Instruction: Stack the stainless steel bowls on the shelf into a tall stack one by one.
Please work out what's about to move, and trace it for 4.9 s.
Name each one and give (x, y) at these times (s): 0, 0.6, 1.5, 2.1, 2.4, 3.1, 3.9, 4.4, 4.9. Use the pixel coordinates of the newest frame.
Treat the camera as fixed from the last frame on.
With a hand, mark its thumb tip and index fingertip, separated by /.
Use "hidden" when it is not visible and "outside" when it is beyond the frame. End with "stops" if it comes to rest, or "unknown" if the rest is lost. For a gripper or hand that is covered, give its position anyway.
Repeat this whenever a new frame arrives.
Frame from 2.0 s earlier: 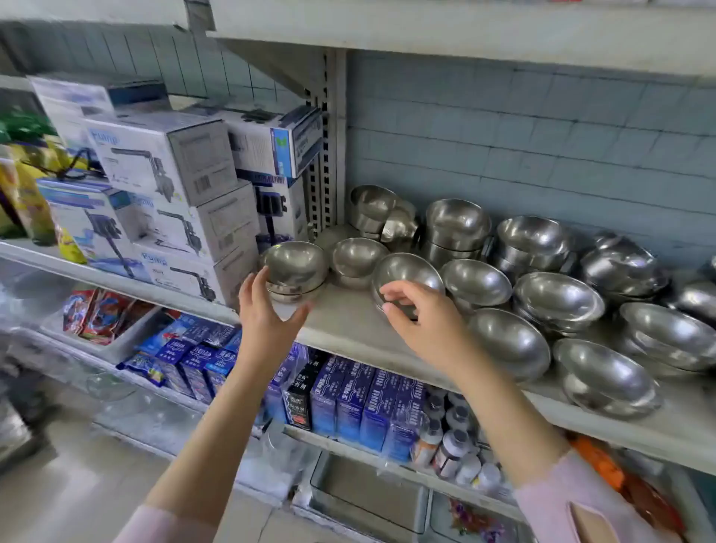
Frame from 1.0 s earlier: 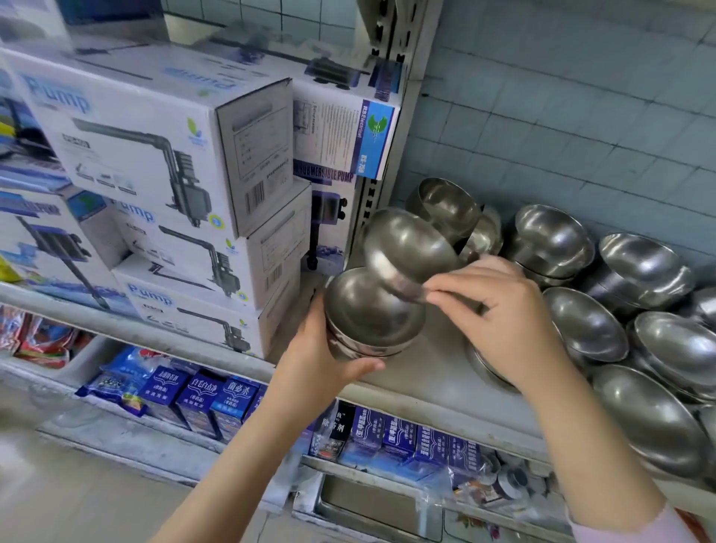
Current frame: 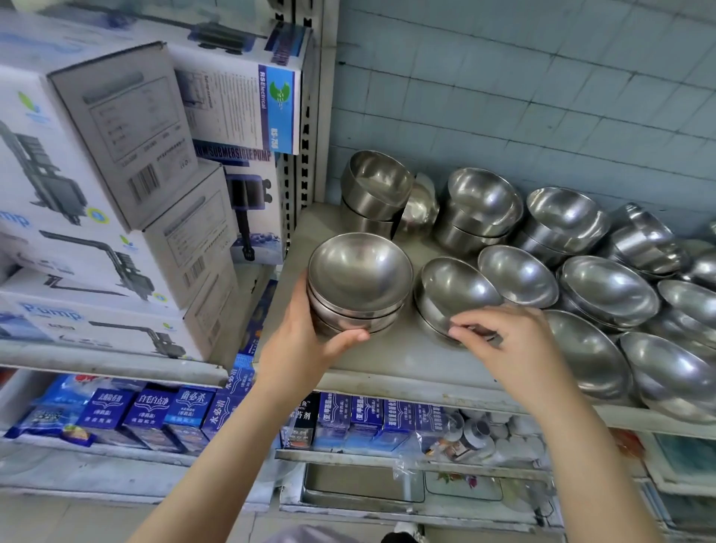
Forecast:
shallow steel bowl: (459, 293) (360, 263) (348, 287) stops
shallow steel bowl: (439, 327) (439, 327) (439, 327) (463, 237) (357, 227) (347, 240) stops
shallow steel bowl: (518, 278) (518, 278) (518, 278) (518, 278) (518, 278) (518, 278) (518, 279) (488, 317) (490, 341)
shallow steel bowl: (586, 354) (586, 354) (586, 354) (586, 354) (586, 354) (586, 354) (591, 355) (636, 316) (540, 309)
left hand: (371, 336)/(314, 265) (370, 334)/(312, 264) (368, 335)/(319, 271) (366, 336)/(323, 276) (368, 334)/(318, 275) (350, 346)/(297, 305) (519, 313)/(478, 254) (491, 368)/(451, 295) (503, 362)/(447, 293)
right hand: (449, 335)/(448, 327) (380, 299)/(378, 295) (432, 337)/(438, 294) (458, 287)/(457, 273) (379, 274)/(371, 265) (419, 296)/(421, 252) (585, 399)/(580, 393) (624, 354)/(611, 343) (516, 341)/(505, 332)

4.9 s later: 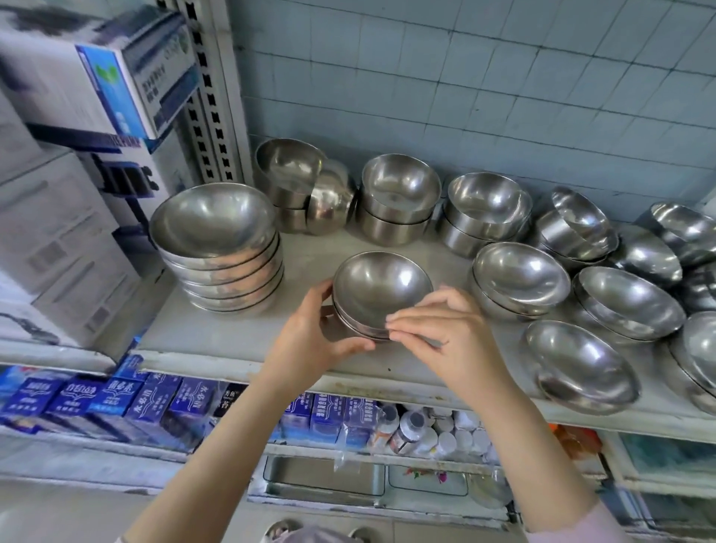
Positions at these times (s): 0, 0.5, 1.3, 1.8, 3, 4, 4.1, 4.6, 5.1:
shallow steel bowl: (369, 328) (397, 325) (384, 336) stops
shallow steel bowl: (383, 291) (383, 327) stops
shallow steel bowl: (580, 366) (568, 360) (415, 262) (400, 283) (383, 316) stops
shallow steel bowl: (520, 278) (520, 278) (520, 278) (520, 278) (416, 248) (404, 270) stops
shallow steel bowl: (509, 310) (509, 310) (509, 310) (509, 310) (509, 310) (506, 288) (508, 288) (509, 252) (387, 252)
left hand: (379, 349)/(343, 280) (396, 346)/(354, 282) (396, 354)/(357, 288) (398, 349)/(354, 288) (401, 344)/(350, 283) (398, 347)/(348, 285) (398, 348)/(349, 284) (397, 346)/(348, 284) (384, 337)/(332, 287)
right hand: (392, 327)/(388, 318) (530, 380)/(541, 361) (425, 307)/(416, 290) (409, 326)/(401, 310) (427, 295)/(425, 285) (481, 322)/(490, 299) (484, 326)/(491, 308) (506, 295)/(518, 279) (395, 294)/(393, 281)

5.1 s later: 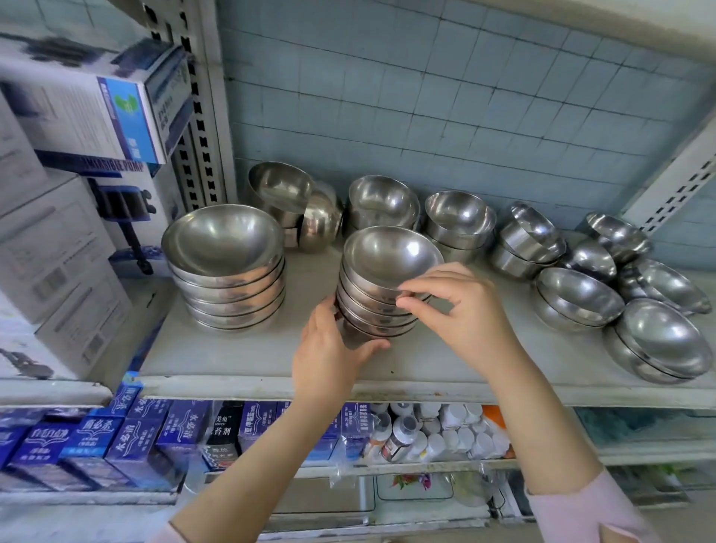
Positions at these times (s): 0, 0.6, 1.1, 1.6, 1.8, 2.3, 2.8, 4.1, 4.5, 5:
shallow steel bowl: (392, 262) (373, 259) stops
pair of nested steel bowls: (576, 300) (576, 300) (576, 300) (571, 303) (530, 305) (488, 301) (480, 308) (478, 319) stops
shallow steel bowl: (665, 337) (665, 337) (665, 337) (660, 335) (624, 328) (586, 318) (527, 272) (488, 304) stops
shallow steel bowl: (638, 367) (638, 367) (638, 367) (647, 364) (615, 356) (574, 342) (574, 342) (579, 329) (593, 282) (500, 270)
left hand: (387, 341)/(332, 299) (387, 356)/(338, 329) (573, 344)/(517, 289) (582, 335)/(536, 283) (542, 337)/(496, 286) (505, 328)/(456, 279) (509, 329)/(457, 281) (495, 332)/(456, 283) (495, 332)/(452, 284) (501, 330)/(451, 284)
right hand: (400, 299)/(398, 287) (465, 312)/(467, 273) (658, 359)/(682, 330) (672, 379)/(668, 361) (635, 374)/(654, 368) (596, 356)/(605, 352) (544, 314)/(548, 310) (565, 363)/(565, 346) (598, 315)/(605, 305) (511, 307)/(519, 298)

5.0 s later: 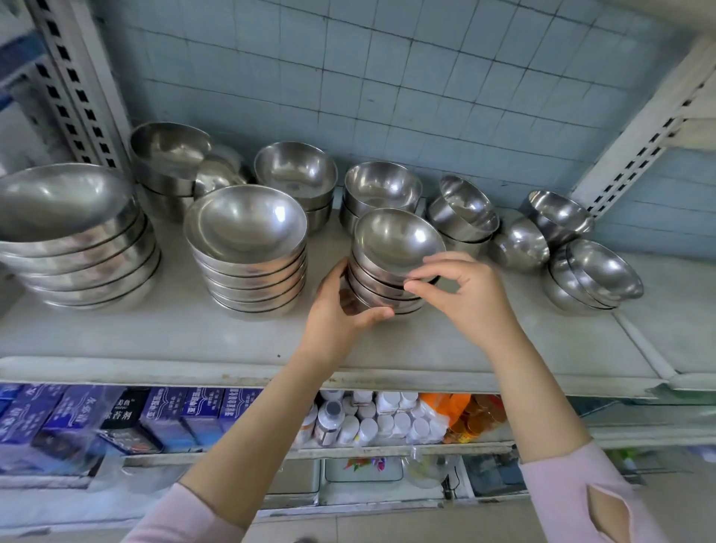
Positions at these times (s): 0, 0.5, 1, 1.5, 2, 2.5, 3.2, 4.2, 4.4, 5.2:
shallow steel bowl: (604, 270) (604, 270) (604, 270) (610, 271) (601, 298) (555, 281) (545, 291) (569, 304) stops
pair of nested steel bowls: (567, 291) (567, 291) (567, 291) (565, 292) (535, 317) (490, 312) (492, 327) stops
shallow steel bowl: (518, 243) (518, 243) (518, 243) (518, 243) (518, 243) (518, 243) (518, 243) (533, 268) (571, 251) (514, 278)
left hand: (397, 312)/(357, 261) (393, 325)/(340, 276) (539, 327)/(503, 279) (589, 311)/(549, 261) (551, 348)/(526, 289) (509, 334)/(467, 283) (507, 334)/(456, 290) (503, 332)/(462, 293) (511, 330)/(470, 294) (509, 333)/(456, 295)
right hand: (406, 286)/(407, 276) (439, 289)/(440, 256) (619, 302)/(662, 276) (618, 303)/(627, 250) (617, 347)/(598, 273) (553, 326)/(561, 251) (551, 327)/(549, 252) (540, 295)/(555, 260) (597, 283)/(598, 247) (550, 320)/(541, 258)

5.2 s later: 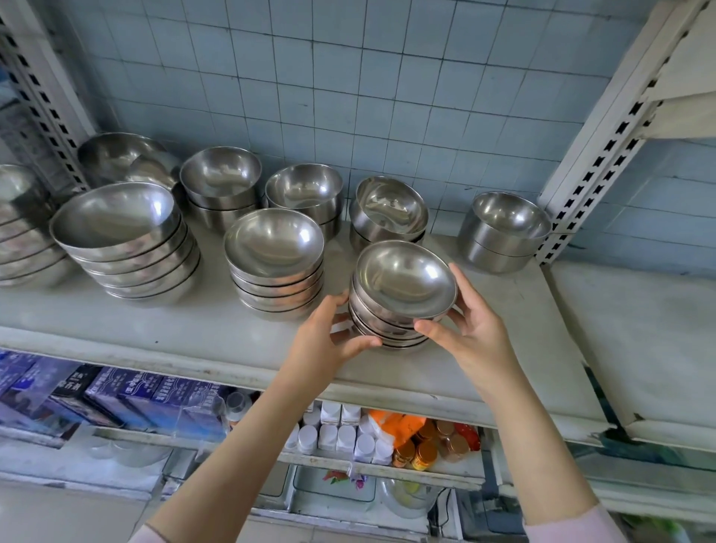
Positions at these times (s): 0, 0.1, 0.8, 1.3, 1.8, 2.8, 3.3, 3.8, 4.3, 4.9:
shallow steel bowl: (394, 326) (394, 326) (441, 323) (394, 328) (394, 328) (457, 322) (471, 322) (471, 324) (461, 323) (379, 309)
pair of nested steel bowls: (390, 339) (390, 339) (428, 338) (393, 342) (393, 342) (453, 334) (468, 335) (469, 335) (461, 335) (383, 324)
shallow steel bowl: (404, 282) (405, 281) (435, 282) (379, 285) (379, 285) (468, 277) (485, 279) (484, 280) (484, 278) (396, 264)
left hand: (382, 342)/(352, 298) (382, 342)/(352, 299) (440, 347)/(389, 293) (403, 348)/(347, 310) (393, 352)/(336, 313) (448, 341)/(410, 297) (459, 340)/(415, 289) (468, 341)/(418, 302) (461, 340)/(414, 300) (386, 312)/(344, 279)
right hand: (412, 329)/(444, 263) (413, 327)/(445, 262) (512, 237)/(568, 204) (446, 230)/(457, 188) (403, 238)/(426, 184) (489, 317)/(480, 263) (507, 324)/(501, 252) (493, 332)/(500, 253) (495, 318)/(496, 249) (400, 303)/(409, 240)

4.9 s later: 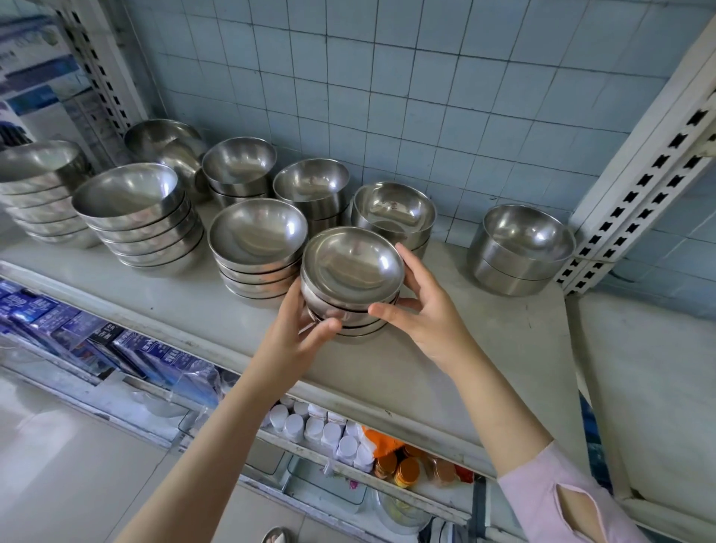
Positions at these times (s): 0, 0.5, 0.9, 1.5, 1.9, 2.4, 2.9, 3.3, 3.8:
shallow steel bowl: (352, 268) (350, 273) (390, 281) stops
pair of deep steel bowls: (521, 249) (521, 249) (521, 249) (527, 267) (531, 329) (530, 328) (520, 358) (513, 364) (524, 348)
deep steel bowl: (393, 212) (393, 212) (393, 212) (396, 207) (422, 219) (471, 238) (623, 292) (607, 315) (663, 322)
left hand: (347, 316)/(322, 276) (339, 327)/(303, 284) (369, 278)/(337, 219) (402, 253)/(405, 227) (423, 265)/(423, 240) (458, 255)/(466, 245) (521, 305)/(552, 317) (506, 332)/(519, 342) (472, 251)/(465, 218)
right hand: (365, 309)/(393, 245) (367, 309)/(389, 244) (507, 260)/(572, 234) (502, 301)/(561, 248) (503, 380)/(568, 307) (488, 382)/(573, 316) (489, 377)/(559, 319) (489, 376)/(555, 324) (518, 369)/(568, 310)

